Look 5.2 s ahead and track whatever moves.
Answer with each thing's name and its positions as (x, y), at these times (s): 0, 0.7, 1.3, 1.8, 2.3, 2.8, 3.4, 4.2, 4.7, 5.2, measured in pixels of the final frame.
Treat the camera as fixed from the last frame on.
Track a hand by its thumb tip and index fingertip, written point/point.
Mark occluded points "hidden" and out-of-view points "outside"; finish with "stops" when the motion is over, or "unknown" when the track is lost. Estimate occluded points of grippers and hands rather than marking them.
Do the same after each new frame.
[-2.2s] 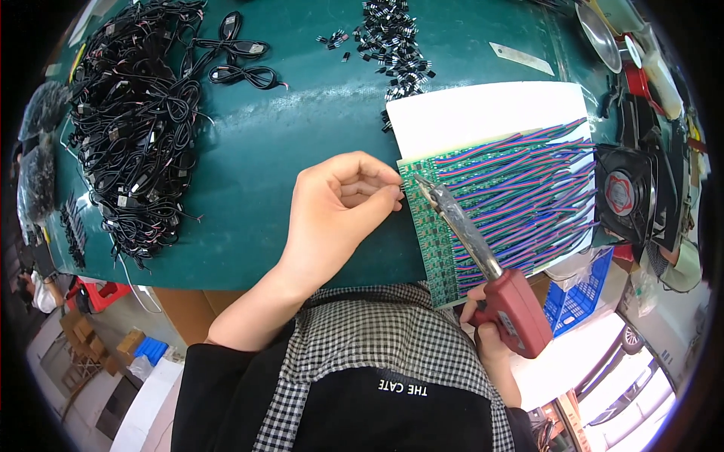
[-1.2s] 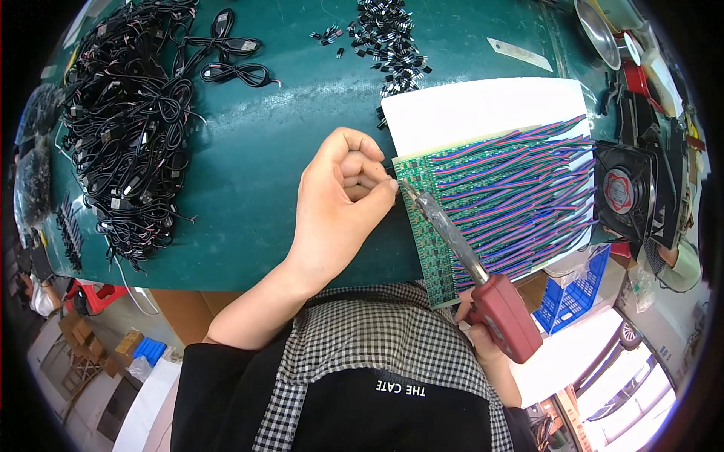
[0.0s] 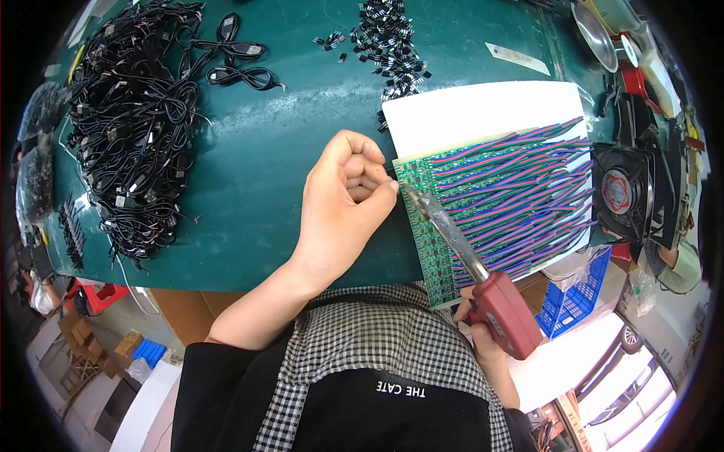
red soldering gun: (492, 294) (604, 376) (593, 366) (572, 239) (552, 315) (489, 309) (497, 312) (487, 307) stops
small black three-pin component: hidden hidden hidden (348, 138) (402, 212) stops
left hand: (389, 183)/(377, 161) (347, 159)/(338, 139) (338, 62)/(332, 61) (338, 137)/(348, 131) (395, 211)/(391, 199) (399, 205)/(385, 188) (397, 217)/(400, 208) (405, 205)/(388, 192) stops
right hand: (461, 329)/(475, 282) (588, 374)/(605, 337) (587, 366)/(598, 338) (583, 281)/(558, 202) (539, 343)/(516, 294) (455, 342)/(459, 300) (472, 346)/(467, 299) (466, 340)/(461, 298) (443, 335)/(465, 293) (445, 340)/(471, 295)

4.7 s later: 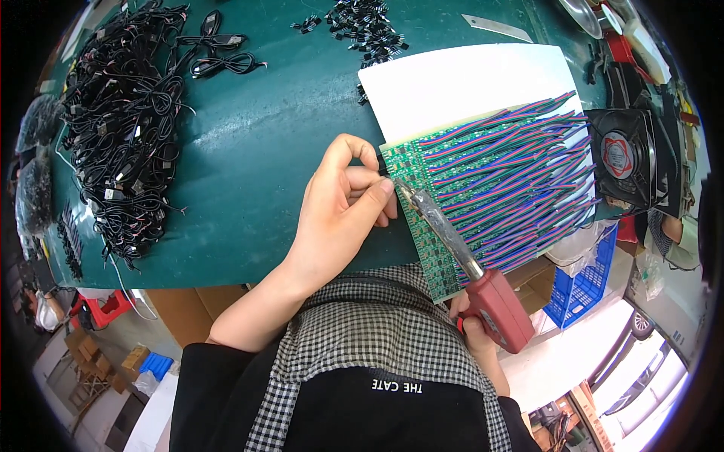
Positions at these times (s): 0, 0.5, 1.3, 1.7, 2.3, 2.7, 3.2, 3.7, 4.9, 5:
red soldering gun: (488, 290) (490, 295) (489, 295) (488, 295) (491, 297) (488, 295) (489, 298) (503, 301) stops
left hand: (390, 176)/(374, 166) (391, 176)/(375, 167) (390, 177)/(375, 170) (387, 179)/(376, 174) (388, 178)/(373, 172) (390, 177)/(375, 170) (391, 176)/(376, 170) (376, 174)/(372, 169) (388, 184)/(389, 196) (390, 185)/(389, 195)

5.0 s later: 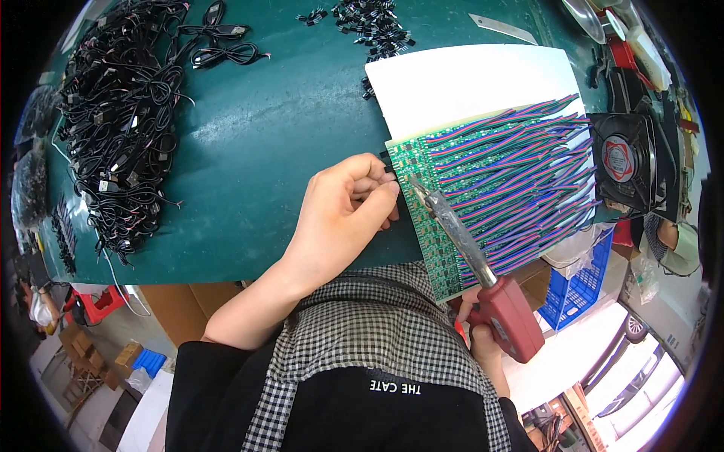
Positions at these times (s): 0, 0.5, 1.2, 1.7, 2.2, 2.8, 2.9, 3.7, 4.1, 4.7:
red soldering gun: (499, 296) (496, 295) (510, 299) (516, 296) (524, 294) (527, 300) (521, 299) (515, 298) (513, 298) (495, 297)
small black three-pin component: hidden hidden hidden hidden hidden (350, 91) (331, 92) (393, 209) (399, 207) (403, 194)
left hand: (392, 182)/(390, 193) (391, 182)/(387, 195) (391, 179)/(386, 194) (369, 166)/(386, 192) (347, 113)/(352, 116) (337, 89)/(336, 78) (326, 95)/(323, 90) (382, 207)/(384, 192) (388, 205)/(389, 196) (394, 194)/(374, 171)
right hand: (466, 316)/(469, 293) (453, 331)/(474, 286) (477, 325)/(474, 297) (488, 328)/(476, 290) (496, 334)/(490, 285) (502, 332)/(489, 285) (500, 335)/(488, 284) (493, 341)/(490, 288) (490, 340)/(479, 290) (464, 325)/(464, 302)

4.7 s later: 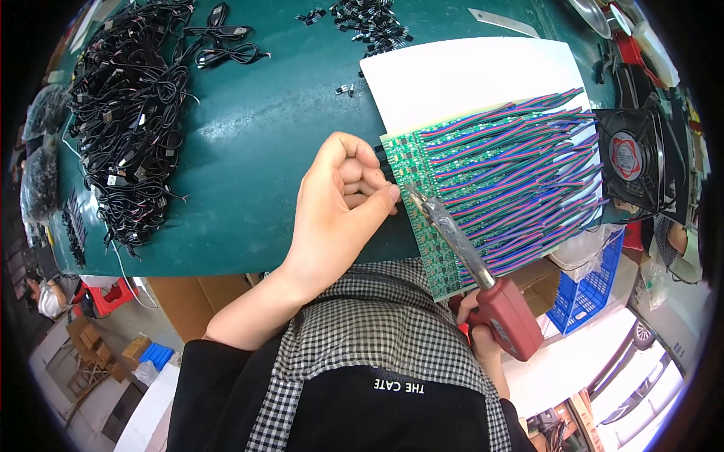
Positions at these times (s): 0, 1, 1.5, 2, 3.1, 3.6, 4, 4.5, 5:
red soldering gun: (498, 298) (500, 303) (503, 302) (519, 302) (503, 305) (494, 302) (493, 303) (495, 308) (507, 309)
small black three-pin component: (340, 90) (340, 90) (340, 90) (340, 90) (401, 203) stops
left hand: (393, 190)/(372, 166) (394, 186)/(370, 162) (393, 187)/(371, 163) (349, 119)/(332, 97) (393, 201)/(377, 181) stops
right hand: (465, 326)/(466, 302) (459, 337)/(474, 292) (459, 328)/(480, 289) (494, 341)/(490, 289) (469, 326)/(470, 307) (455, 339)/(480, 290) (458, 340)/(481, 289) (459, 342)/(479, 296) (474, 341)/(480, 299)

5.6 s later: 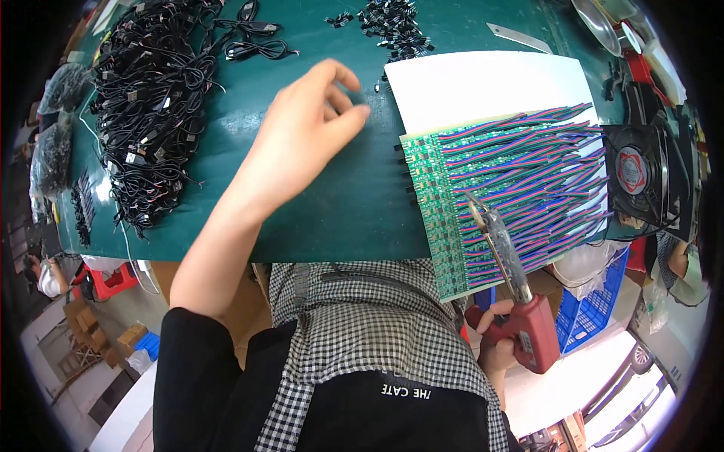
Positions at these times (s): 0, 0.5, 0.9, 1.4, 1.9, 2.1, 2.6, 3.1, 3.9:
red soldering gun: (529, 314) (516, 317) (499, 319) (495, 319) (495, 321) (495, 320) (489, 322) (493, 324) (533, 318)
small black three-pin component: (377, 87) (391, 179) (417, 214) stops
left hand: (368, 118)/(360, 95) (386, 167)/(383, 160) (413, 213)/(400, 192) (409, 213)/(397, 189) (412, 212)/(396, 190) (411, 213)/(395, 190) (411, 210)/(394, 190) (411, 211)/(397, 190) (365, 107)/(361, 85)
right hand: (503, 352)/(501, 303) (489, 344)/(478, 311) (466, 346)/(475, 309) (459, 350)/(485, 304) (456, 354)/(483, 305) (456, 354)/(482, 305) (449, 349)/(480, 305) (456, 353)/(482, 308) (509, 355)/(498, 304)

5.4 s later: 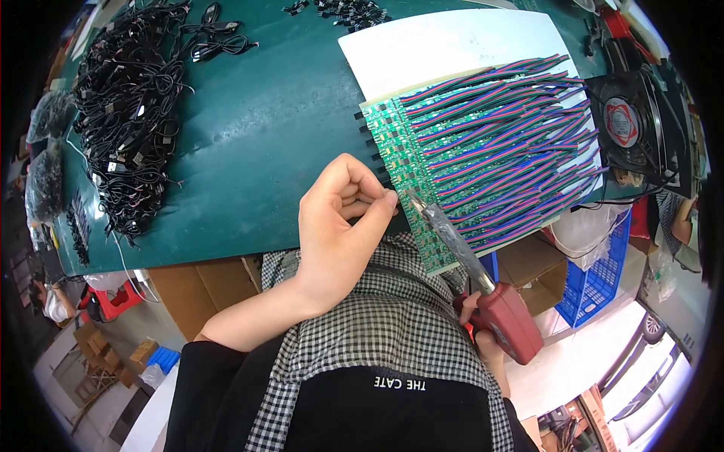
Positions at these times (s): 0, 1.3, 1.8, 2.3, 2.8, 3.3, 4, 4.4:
red soldering gun: (499, 303) (492, 302) (526, 298) (524, 300) (523, 304) (519, 307) (504, 297) (560, 286)
small black three-pin component: hidden hidden hidden (351, 24) (291, 71) (385, 214) (449, 301) (352, 174)
left hand: (390, 196)/(376, 193) (390, 194)/(375, 196) (393, 197)/(379, 197) (343, 25)/(341, 14) (286, 69)/(291, 62) (375, 217)/(380, 202) (439, 299)/(453, 275) (335, 169)/(344, 168)
right hand: (462, 341)/(481, 290) (454, 344)/(482, 289) (506, 341)/(491, 289) (504, 345)/(492, 292) (504, 349)/(483, 292) (500, 350)/(484, 292) (477, 311)/(466, 294) (489, 314)/(516, 282)

